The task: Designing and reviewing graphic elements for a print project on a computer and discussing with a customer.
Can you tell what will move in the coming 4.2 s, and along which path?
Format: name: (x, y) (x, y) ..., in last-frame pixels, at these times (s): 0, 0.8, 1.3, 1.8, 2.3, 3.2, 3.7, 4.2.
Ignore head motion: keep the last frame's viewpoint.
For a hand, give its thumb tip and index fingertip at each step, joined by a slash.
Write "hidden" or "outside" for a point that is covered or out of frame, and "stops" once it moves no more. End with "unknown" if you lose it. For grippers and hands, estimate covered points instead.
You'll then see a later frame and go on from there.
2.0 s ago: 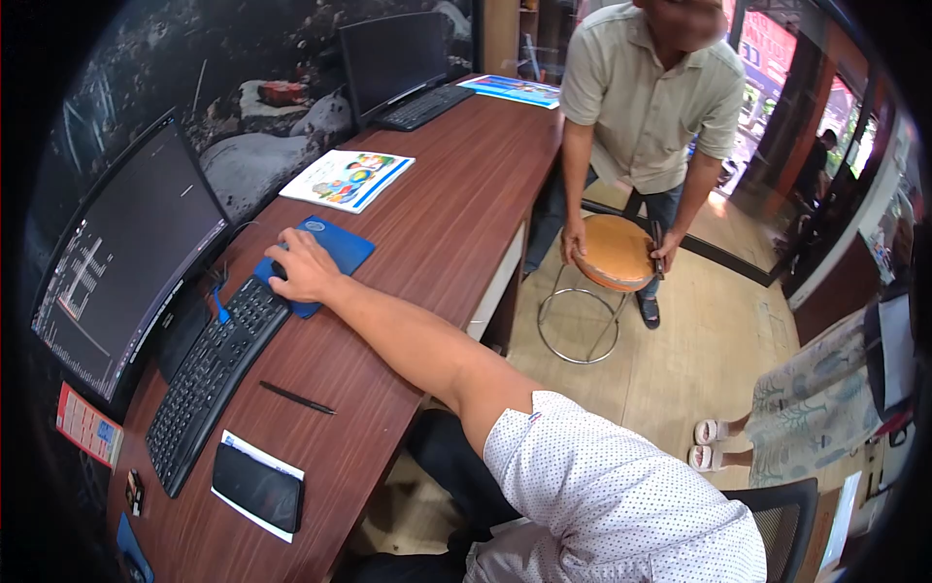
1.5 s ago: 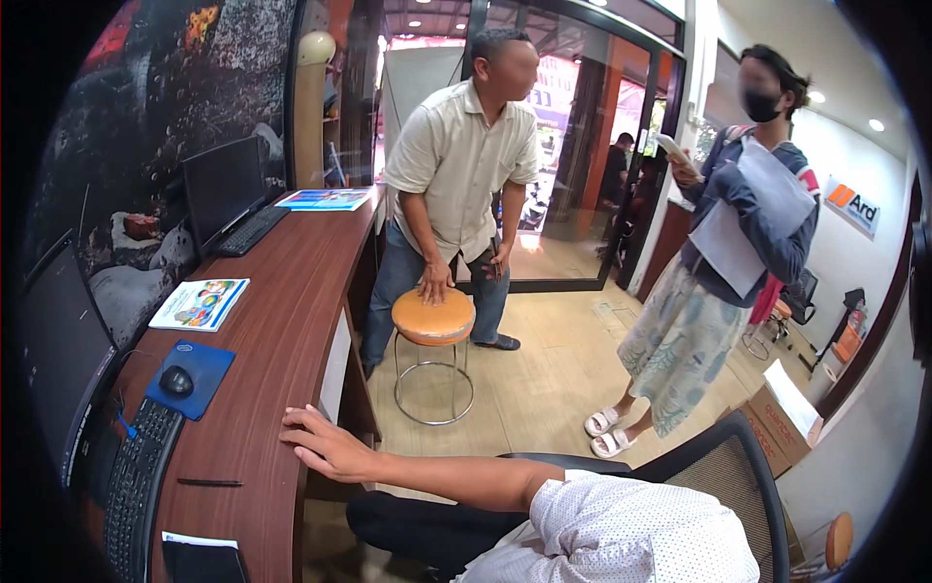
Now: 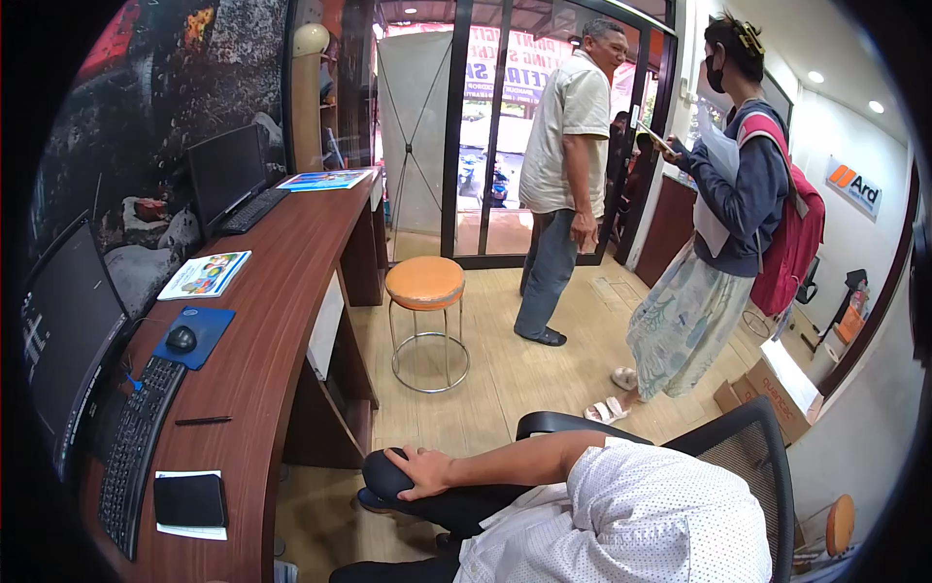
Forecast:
right hand: (403, 496)/(387, 449) (401, 496)/(386, 449) (402, 491)/(389, 446) outside (340, 461)/(338, 425) (347, 474)/(323, 438) unknown

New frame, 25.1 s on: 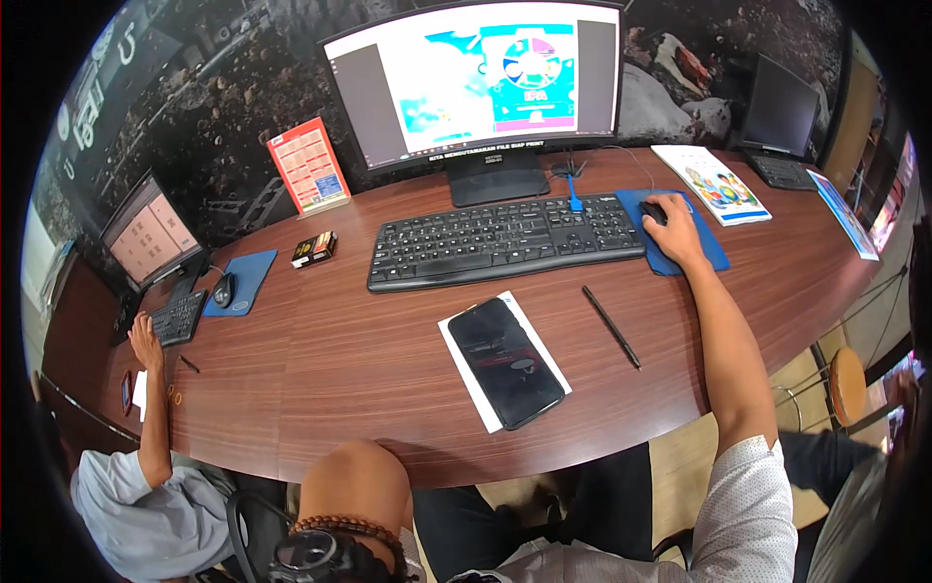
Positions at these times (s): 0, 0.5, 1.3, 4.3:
right hand: (648, 219)/(652, 200) (646, 222)/(651, 204) (650, 223)/(651, 207) (673, 234)/(676, 222)

